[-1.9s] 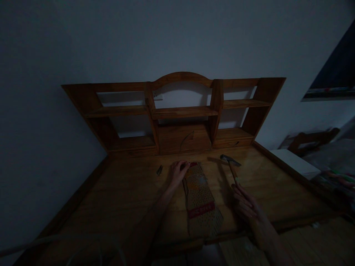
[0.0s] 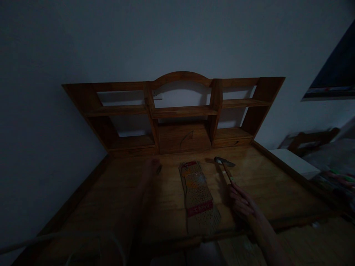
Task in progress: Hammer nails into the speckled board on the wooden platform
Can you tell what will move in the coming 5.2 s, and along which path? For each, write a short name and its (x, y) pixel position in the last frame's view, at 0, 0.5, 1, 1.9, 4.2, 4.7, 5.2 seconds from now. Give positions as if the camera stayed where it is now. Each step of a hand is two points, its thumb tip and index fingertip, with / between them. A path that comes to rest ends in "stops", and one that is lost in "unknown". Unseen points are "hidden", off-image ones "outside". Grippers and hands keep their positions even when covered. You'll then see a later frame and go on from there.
small metal nail: hidden hidden hidden (174, 162) (176, 164) (184, 167) (185, 166)

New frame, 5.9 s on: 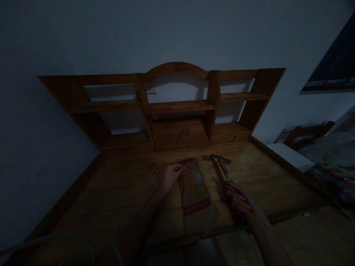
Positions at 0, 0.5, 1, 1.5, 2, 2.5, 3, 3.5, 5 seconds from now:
wooden-handled hammer: (229, 178) (220, 180) (198, 184) (200, 183) (198, 184) stops
right hand: (231, 185)/(235, 192) (216, 178)/(216, 187) (197, 189)/(196, 189) (199, 187)/(197, 189) (198, 189)/(197, 191) (198, 189)/(196, 188) (198, 190)/(196, 189) (198, 189)/(196, 187) (198, 190)/(196, 191)

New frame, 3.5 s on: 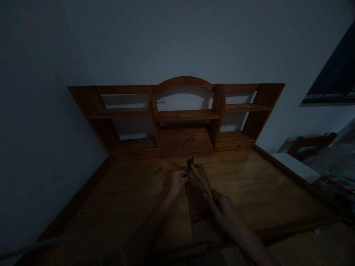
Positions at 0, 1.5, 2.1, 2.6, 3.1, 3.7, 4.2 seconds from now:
right hand: (207, 195)/(204, 194) (206, 196)/(204, 198) (206, 195)/(204, 197) (205, 198)/(204, 192) (212, 206)/(204, 195) stops

